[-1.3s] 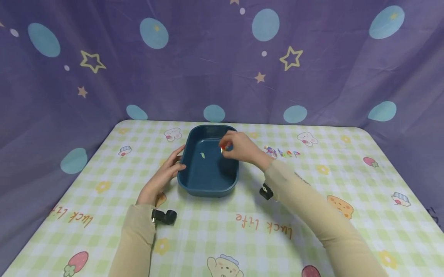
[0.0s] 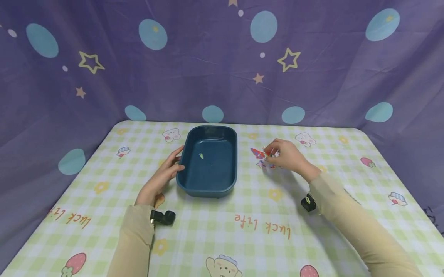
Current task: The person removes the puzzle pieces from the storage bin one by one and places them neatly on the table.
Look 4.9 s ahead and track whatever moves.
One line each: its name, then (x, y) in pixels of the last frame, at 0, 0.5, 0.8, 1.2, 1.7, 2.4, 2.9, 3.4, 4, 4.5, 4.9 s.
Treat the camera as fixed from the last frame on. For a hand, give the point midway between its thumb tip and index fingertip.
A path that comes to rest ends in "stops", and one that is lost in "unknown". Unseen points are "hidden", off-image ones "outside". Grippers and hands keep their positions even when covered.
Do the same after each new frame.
red and orange puzzle piece: (266, 154) (282, 158) (286, 160) (286, 161) hidden hidden hidden (285, 163) stops
right hand: (260, 155) (275, 159) (279, 162) (280, 164) (278, 160) (247, 154) (223, 153) (205, 154) (195, 160) stops

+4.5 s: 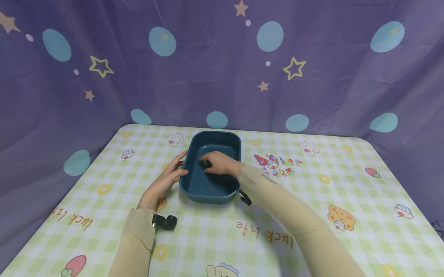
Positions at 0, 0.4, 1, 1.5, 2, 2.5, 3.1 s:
small pale green puzzle piece: (205, 162) (206, 164) (208, 166) (213, 167) (230, 161) (252, 157) (283, 163)
right hand: (197, 166) (199, 167) (200, 167) (205, 166) (223, 159) (245, 155) (275, 161)

